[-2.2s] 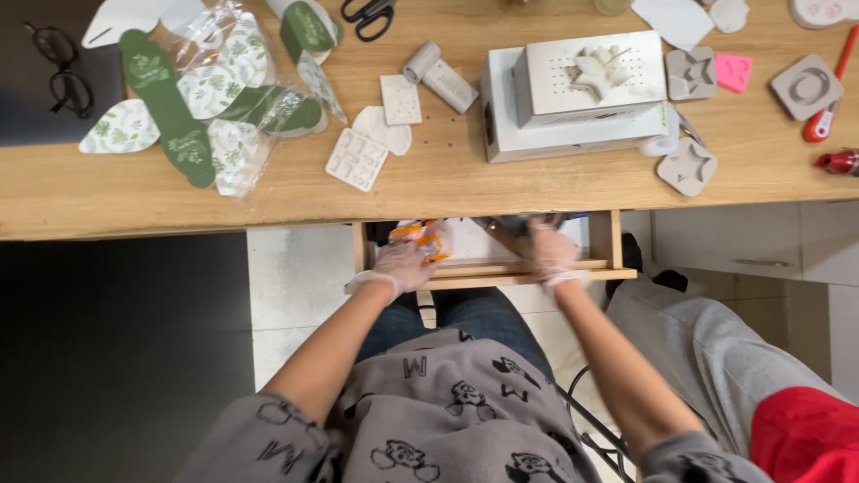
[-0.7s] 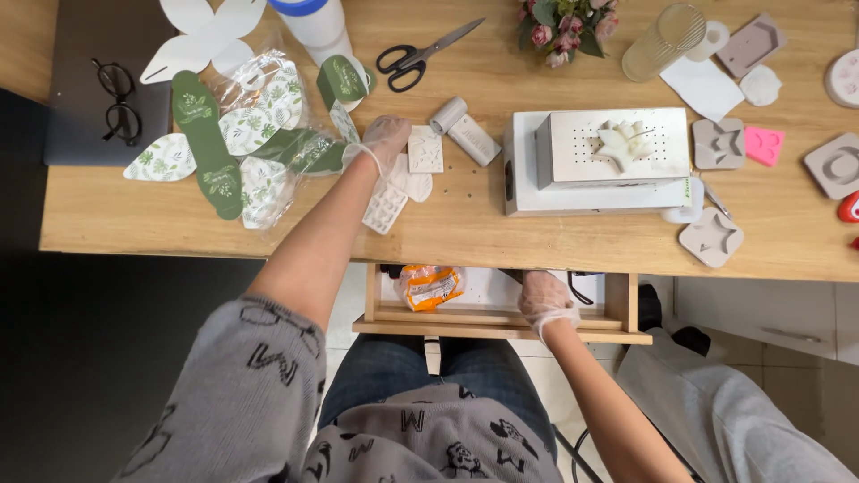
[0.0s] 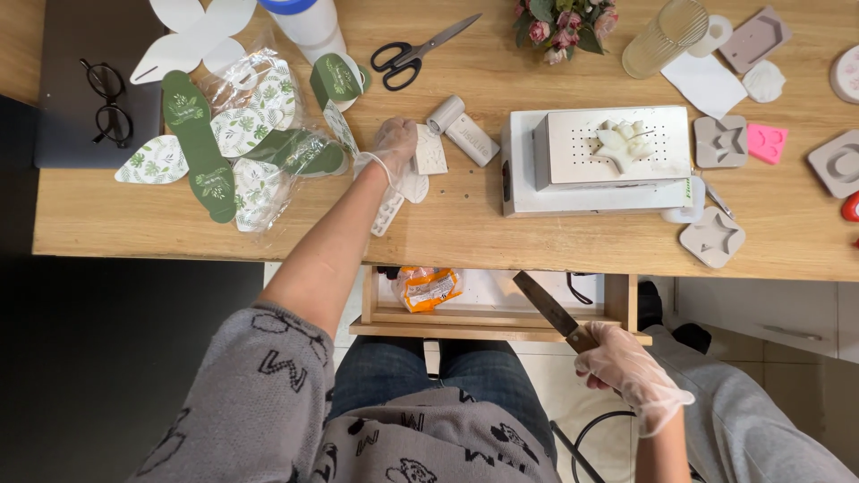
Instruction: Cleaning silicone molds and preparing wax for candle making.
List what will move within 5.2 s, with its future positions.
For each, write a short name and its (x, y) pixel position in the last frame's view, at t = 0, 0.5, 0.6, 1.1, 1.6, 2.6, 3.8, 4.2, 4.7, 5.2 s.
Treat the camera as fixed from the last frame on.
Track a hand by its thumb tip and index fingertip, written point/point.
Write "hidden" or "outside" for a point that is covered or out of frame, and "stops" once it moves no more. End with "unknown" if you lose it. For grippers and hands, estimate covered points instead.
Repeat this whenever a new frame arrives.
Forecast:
knife with wooden handle: (561, 319) (558, 254) (561, 200) (469, 196) (467, 213) (464, 211) (465, 204) (467, 201) (469, 199) (474, 195)
white rectangular star-and-moon silicone mold: (428, 149) (410, 141) (416, 144) (428, 155) (427, 149) (423, 151) (420, 146) stops
left hand: (408, 128)/(415, 137) (374, 120)/(390, 127) (374, 128)/(396, 126) (357, 142)/(417, 126) (362, 156)/(408, 131) (353, 155)/(400, 125) (349, 146)/(399, 120) (344, 143)/(398, 119) stops
right hand: (579, 367)/(572, 351) (540, 290)/(545, 298) (520, 246)/(520, 240) (478, 238)/(499, 198) (479, 256)/(500, 220) (477, 251)/(498, 218) (480, 242)/(499, 209) (480, 240)/(501, 207) (483, 236)/(504, 202) (488, 232)/(508, 197)

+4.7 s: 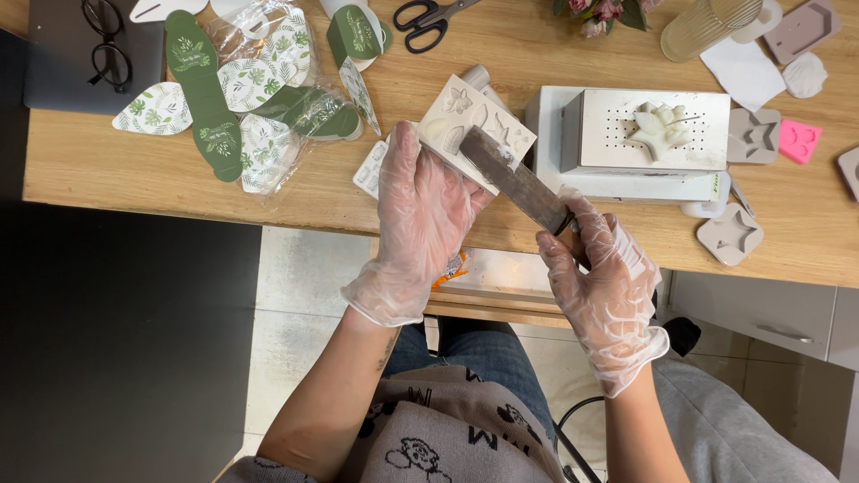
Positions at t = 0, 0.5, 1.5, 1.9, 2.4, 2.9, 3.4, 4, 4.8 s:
knife with wooden handle: (526, 192) (531, 188) (530, 185) (532, 182) (533, 180) (535, 179) (552, 167) (534, 186) (538, 179)
white rectangular star-and-moon silicone mold: (476, 131) (476, 132) (470, 134) stops
right hand: (537, 232)/(563, 199) (542, 229)/(567, 194) (546, 224)/(571, 189) (548, 222)/(573, 188) (552, 223)/(575, 186) (553, 220)/(575, 186) (569, 215)/(595, 175) (555, 232)/(575, 191) (558, 226)/(579, 187)

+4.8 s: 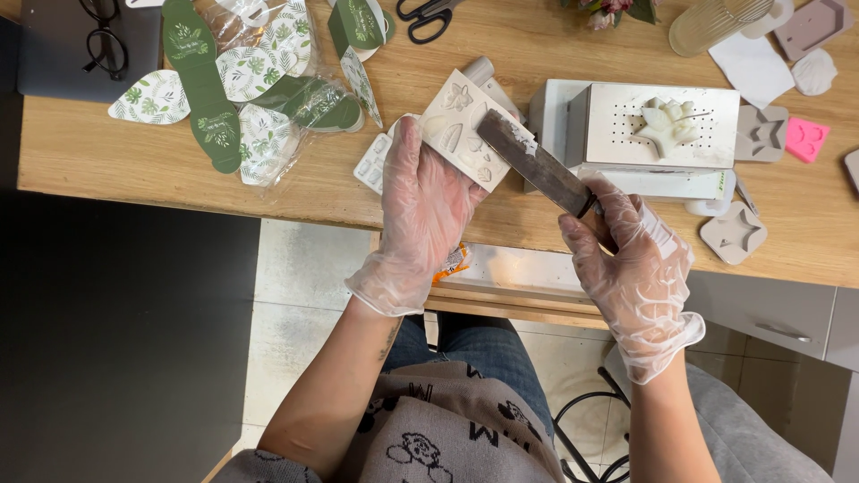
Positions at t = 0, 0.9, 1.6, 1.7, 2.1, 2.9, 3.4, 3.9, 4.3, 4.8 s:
knife with wooden handle: (548, 174) (554, 179) (564, 165) (581, 162) (562, 188) (568, 180) (595, 178) (558, 192) (564, 183) (635, 139)
right hand: (566, 224)/(589, 184) (572, 229)/(595, 187) (578, 213)/(602, 174) (590, 210)/(617, 171) (584, 235)/(603, 197) (589, 225)/(606, 189) (614, 220)/(630, 180) (582, 236)/(598, 196) (586, 227)/(602, 188) (643, 191)/(672, 150)

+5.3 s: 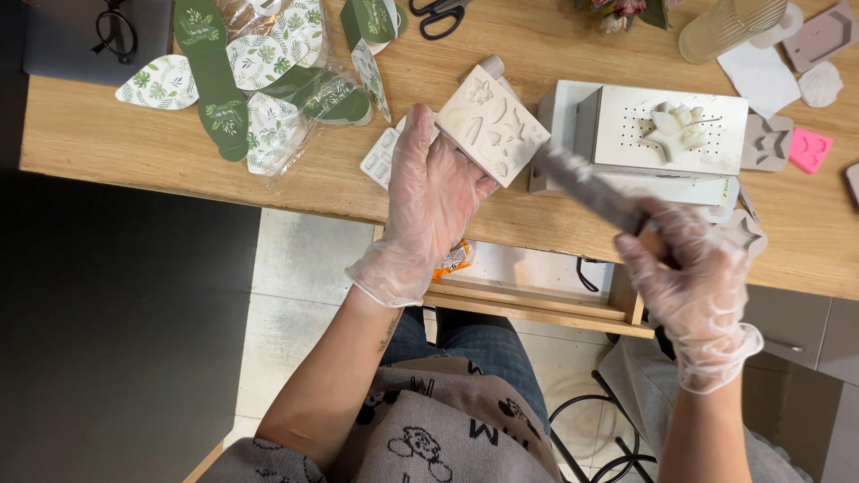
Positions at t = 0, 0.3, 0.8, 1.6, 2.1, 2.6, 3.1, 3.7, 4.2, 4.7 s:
knife with wooden handle: (604, 199) (560, 209) (562, 202) (569, 181) (558, 192) (564, 180) (605, 169) (634, 224) (639, 255) (672, 270)
white rectangular star-and-moon silicone mold: (493, 126) (497, 122) (497, 120) (495, 119) (490, 117) (488, 118) (485, 118) (517, 161) (550, 202) (548, 248)
left hand: (415, 115)/(483, 95) (421, 113)/(483, 97) (422, 113)/(478, 100) (418, 115)/(479, 97) (417, 114)/(475, 101) (412, 116)/(472, 95) (408, 115)/(471, 90) (439, 140)/(506, 118) (460, 173)/(549, 155) (471, 187)/(568, 193)
right hand: (618, 236)/(632, 196) (584, 253)/(598, 211) (581, 243)/(598, 204) (589, 228)/(607, 193) (577, 234)/(595, 198) (582, 226)/(602, 189) (619, 220)/(647, 178) (644, 280)/(668, 257) (652, 316)/(691, 291) (683, 335)/(734, 289)

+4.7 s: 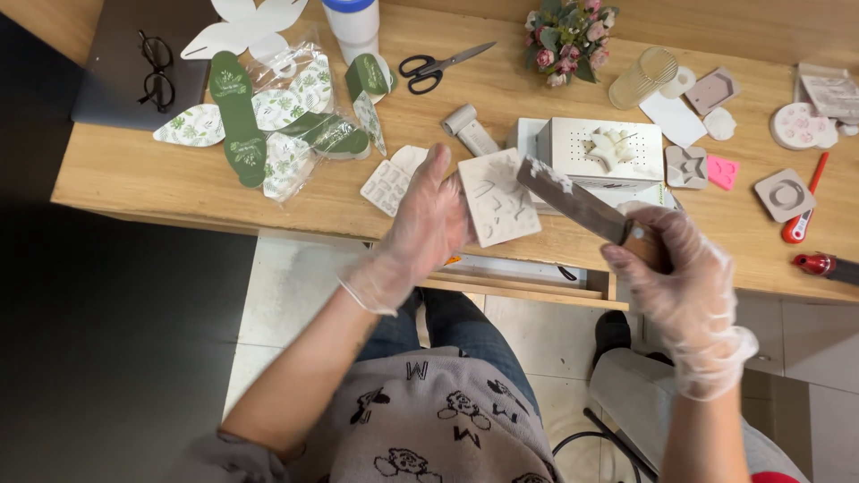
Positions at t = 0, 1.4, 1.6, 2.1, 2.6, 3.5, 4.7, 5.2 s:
knife with wooden handle: (589, 211) (529, 216) (529, 215) (529, 210) (528, 201) (528, 212) (524, 206) (520, 203)
white rectangular star-and-moon silicone mold: (499, 197) (468, 217) (469, 218) (469, 222) (465, 227) (461, 215) (458, 222) (452, 213)
left hand: (440, 149)/(509, 162) (425, 179)/(432, 165) (403, 147)/(427, 151) (449, 170)/(434, 156) (450, 184)/(421, 171) (434, 168)/(430, 166) (399, 188)/(429, 158) (482, 135)/(437, 189)
right hand: (605, 257)/(631, 217) (557, 240)/(562, 198) (557, 238)/(563, 197) (557, 233)/(562, 192) (556, 226)/(559, 185) (556, 239)/(557, 195) (548, 230)/(555, 190) (546, 227)/(552, 190)

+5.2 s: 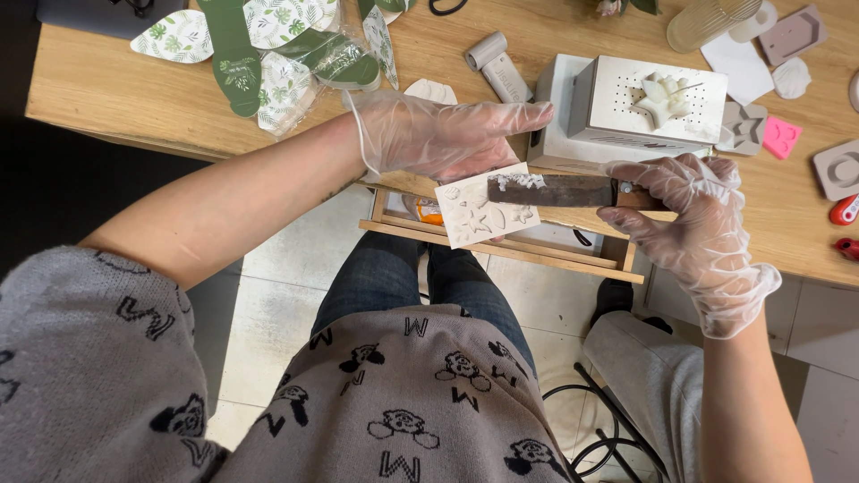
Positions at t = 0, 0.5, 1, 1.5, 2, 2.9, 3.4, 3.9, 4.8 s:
knife with wooden handle: (572, 190) (575, 181) (693, 147) (658, 162) (631, 183) (582, 172) stops
white rectangular star-and-moon silicone mold: (487, 205) (487, 206) (522, 160) (533, 134) (537, 115) (541, 93) stops
left hand: (541, 109)/(472, 170) (539, 108)/(494, 175) (509, 65)/(558, 125) (477, 63)/(541, 74) (463, 54)/(551, 84) (454, 88)/(536, 73) (462, 91)/(531, 75) (472, 91)/(530, 76) (467, 97)/(530, 76)
right hand: (599, 224)/(615, 180) (600, 217)/(617, 169) (700, 194)/(735, 147) (676, 204)/(711, 157) (648, 214)/(678, 172) (598, 216)/(627, 171) (599, 215)/(622, 174) stops

